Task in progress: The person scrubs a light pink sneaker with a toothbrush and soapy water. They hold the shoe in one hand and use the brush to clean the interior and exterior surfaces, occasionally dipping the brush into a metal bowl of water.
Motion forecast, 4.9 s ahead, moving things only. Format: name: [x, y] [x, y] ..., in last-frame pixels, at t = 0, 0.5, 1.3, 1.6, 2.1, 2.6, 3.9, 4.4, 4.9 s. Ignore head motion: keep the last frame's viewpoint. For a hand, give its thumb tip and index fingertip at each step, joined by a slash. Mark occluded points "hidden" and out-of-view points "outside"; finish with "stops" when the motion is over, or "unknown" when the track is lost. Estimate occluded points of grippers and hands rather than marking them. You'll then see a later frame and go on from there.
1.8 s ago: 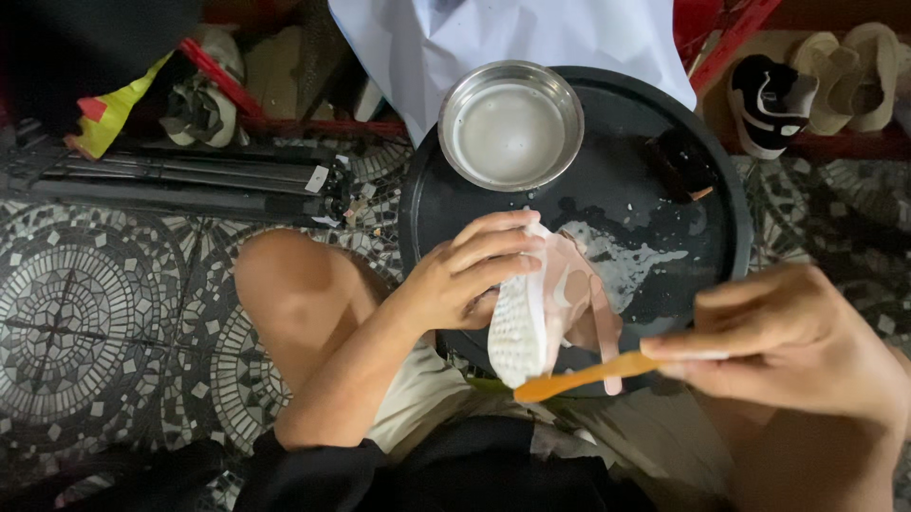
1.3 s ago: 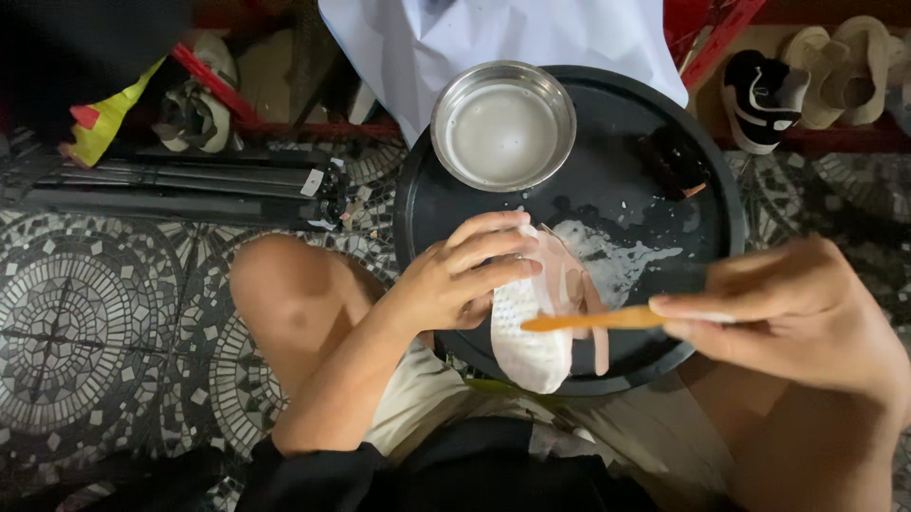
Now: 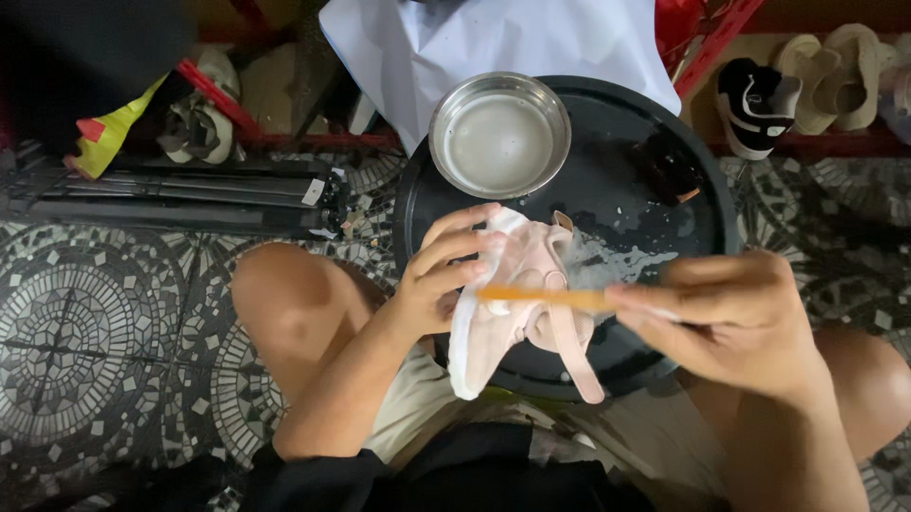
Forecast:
light pink sneaker: [507, 296] [508, 298] [514, 323] [503, 329] [423, 222] [408, 205] [477, 213] stops
wooden toothbrush: [581, 299] [597, 336] [605, 253] [605, 271] [614, 194] [562, 235] [573, 253] [573, 254] [599, 243]
left hand: [493, 308]/[484, 270] [480, 283]/[471, 248] [473, 291]/[486, 322] [478, 300]/[472, 317] [430, 274]/[464, 213] [398, 226]/[437, 184] [461, 234]/[510, 220] [475, 245]/[506, 225] [485, 245]/[500, 217]
right hand: [622, 324]/[615, 289] [645, 353]/[630, 319] [648, 272]/[645, 244] [650, 283]/[647, 263] [659, 232]/[664, 200] [597, 251]/[581, 234] [607, 259]/[595, 239] [609, 264]/[598, 245] [636, 247]/[625, 230]

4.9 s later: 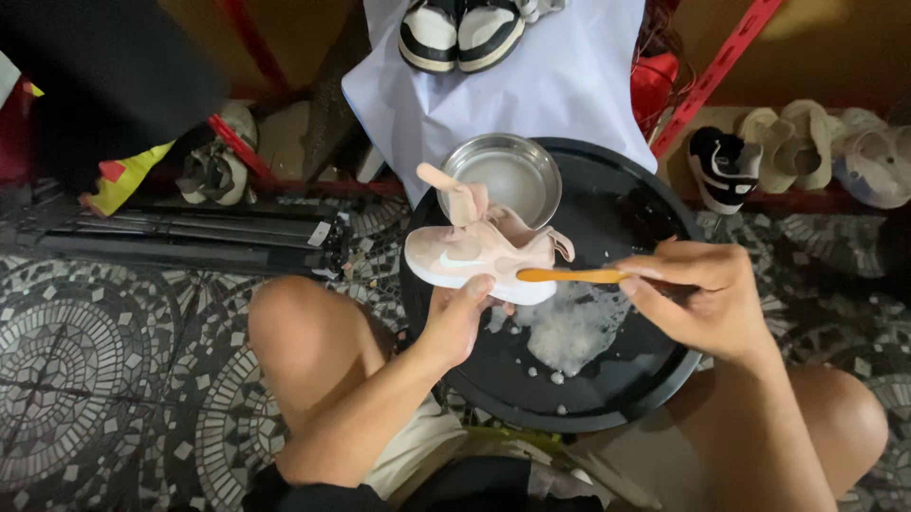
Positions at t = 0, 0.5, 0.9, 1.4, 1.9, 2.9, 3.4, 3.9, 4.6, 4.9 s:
light pink sneaker: [480, 255] [482, 258] [472, 259] [496, 273] [479, 269] [467, 293] [480, 303] [482, 287] [503, 299] [515, 297]
wooden toothbrush: [592, 276] [569, 284] [592, 276] [551, 297] [570, 294] [583, 293] [598, 321] [582, 315] [591, 327] [602, 325]
left hand: [488, 279]/[502, 255] [503, 292]/[494, 252] [500, 290]/[474, 237] [543, 307]/[516, 253] [522, 301]/[491, 258] [449, 279]/[496, 255] [459, 289]/[472, 254] [476, 259]/[512, 223] [507, 266]/[556, 251] [534, 340]/[514, 264]
right hand: [624, 280]/[614, 265] [592, 292]/[583, 279] [616, 284]/[607, 274] [570, 303]/[560, 289] [591, 299]/[579, 287] [624, 308]/[613, 285] [623, 333]/[611, 323] [610, 322]/[591, 324] [612, 342]/[600, 322] [616, 336]/[605, 327]

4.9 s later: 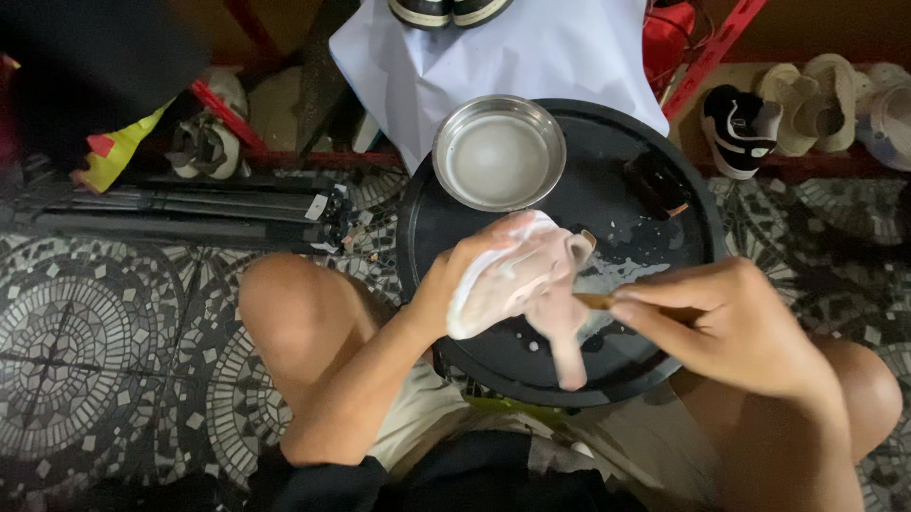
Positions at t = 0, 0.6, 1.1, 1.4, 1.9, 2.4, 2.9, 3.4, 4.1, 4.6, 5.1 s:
light pink sneaker: [514, 274] [491, 254] [503, 230] [517, 251] [500, 230] [502, 234] [517, 237] [525, 244] [505, 271] [480, 252] [441, 220]
wooden toothbrush: [605, 303] [624, 292] [605, 302] [598, 303] [577, 321] [558, 324] [569, 297] [584, 342] [568, 345] [557, 348] [527, 333]
left hand: [534, 318]/[512, 240] [500, 280]/[497, 219] [467, 237]/[541, 245] [481, 269]/[513, 253] [461, 243]/[491, 247] [464, 247]/[500, 235] [479, 237]/[516, 250] [483, 238]/[523, 246] [453, 280]/[469, 296] [439, 269]/[476, 278] [405, 225]/[455, 217]
right hand: [619, 315]/[608, 305] [673, 313]/[654, 291] [649, 310]/[640, 301] [649, 320]/[602, 292] [628, 359]/[601, 320] [588, 356]/[568, 318] [622, 313]/[599, 292] [635, 358]/[603, 328] [617, 372]/[577, 340] [598, 384]/[573, 342] [571, 369]/[560, 340]

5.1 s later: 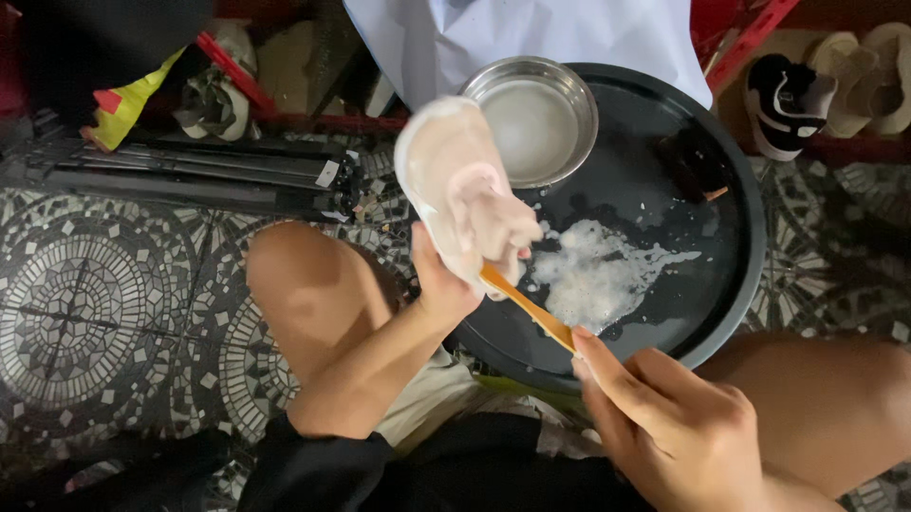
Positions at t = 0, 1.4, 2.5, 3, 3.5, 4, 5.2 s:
light pink sneaker: [461, 196] [511, 197] [521, 193] [502, 183] [525, 212] [533, 218] [521, 215]
wooden toothbrush: [549, 324] [565, 321] [572, 278] [589, 261] [598, 309] [602, 308] [622, 302]
left hand: [422, 200]/[476, 194] [455, 208]/[533, 215] [482, 193]/[564, 198] [450, 199]/[533, 213] [473, 250]/[523, 209] [481, 249]/[524, 200] [483, 242]/[501, 172]
right hand: [594, 364]/[586, 334] [609, 324]/[597, 318] [615, 288]/[606, 275] [638, 281]/[627, 267] [630, 333]/[609, 312] [626, 337]/[602, 307] [664, 337]/[643, 304]

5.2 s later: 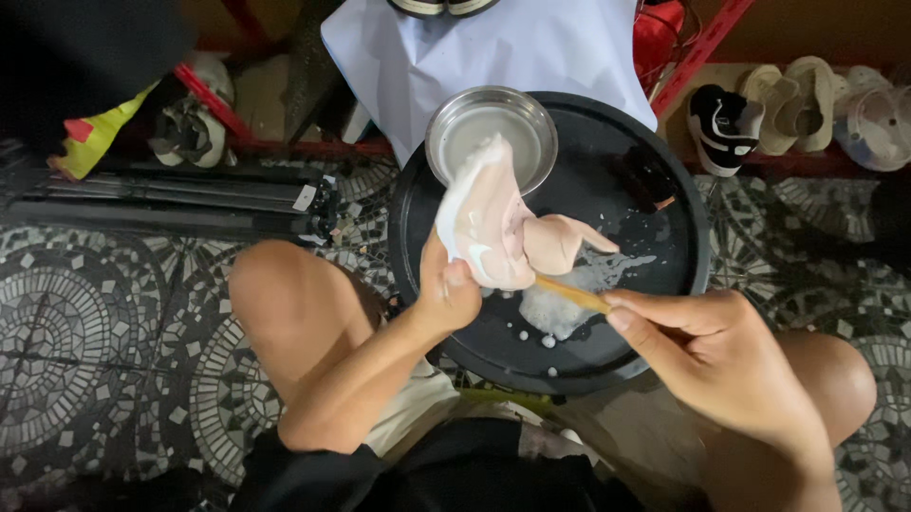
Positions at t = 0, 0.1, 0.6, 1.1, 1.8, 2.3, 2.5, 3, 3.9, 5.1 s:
light pink sneaker: [488, 220] [472, 209] [483, 207] [521, 232] [489, 207] [483, 202] [502, 212] [513, 211] [487, 203] [399, 203]
wooden toothbrush: [584, 297] [604, 286] [570, 284] [588, 242] [638, 217] [572, 285] [588, 261] [582, 262] [563, 295] [543, 157]
left hand: [454, 246]/[468, 183] [454, 247]/[465, 181] [456, 247]/[486, 194] [485, 262]/[518, 238] [441, 225]/[514, 256] [433, 224]/[483, 264] [457, 223]/[476, 257] [475, 231]/[497, 253] [438, 216]/[467, 266] [351, 212]/[381, 221]
right hand: [622, 325]/[602, 298] [647, 321]/[633, 294] [613, 305]/[607, 283] [637, 275]/[640, 251] [688, 249]/[694, 231] [608, 301]/[587, 277] [614, 273]/[601, 266] [605, 293]/[591, 265] [615, 330]/[586, 300] [558, 160]/[556, 151]

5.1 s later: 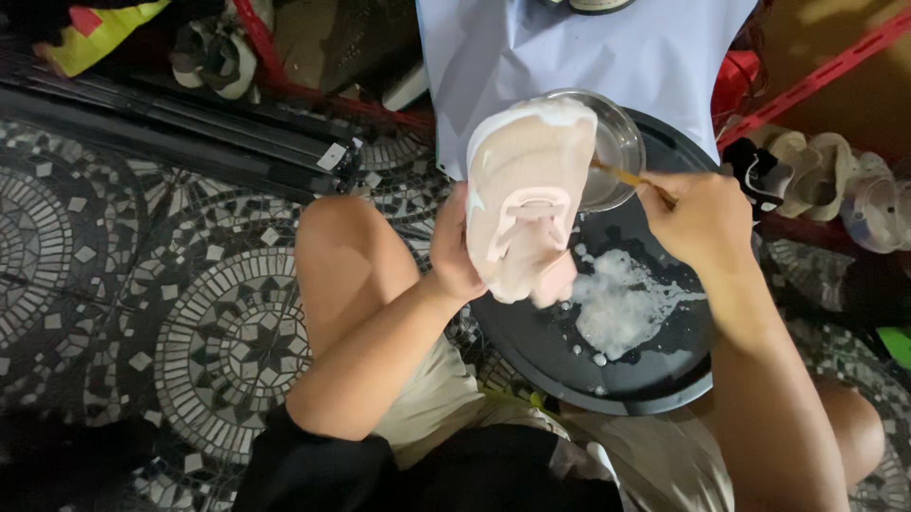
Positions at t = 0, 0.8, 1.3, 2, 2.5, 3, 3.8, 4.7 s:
light pink sneaker: [527, 199] [622, 270] [621, 264] [647, 265] [678, 308] [686, 348] [725, 357] [644, 323]
wooden toothbrush: [629, 179] [706, 187] [837, 211] [743, 236] [787, 234] [764, 277] [815, 250] [769, 284]
left hand: [471, 197]/[500, 214] [637, 317]/[672, 257] [620, 300]/[603, 230] [631, 293]/[609, 249] [662, 318]/[663, 273] [692, 343]/[693, 312] [702, 395]/[667, 348] [637, 287]/[649, 278]
right hand: [646, 187]/[642, 176] [729, 213]/[722, 199] [863, 241]/[807, 254] [660, 281]/[720, 290] [709, 275]/[743, 292] [707, 322]/[753, 340] [711, 311]/[716, 307] [807, 314]/[757, 310]

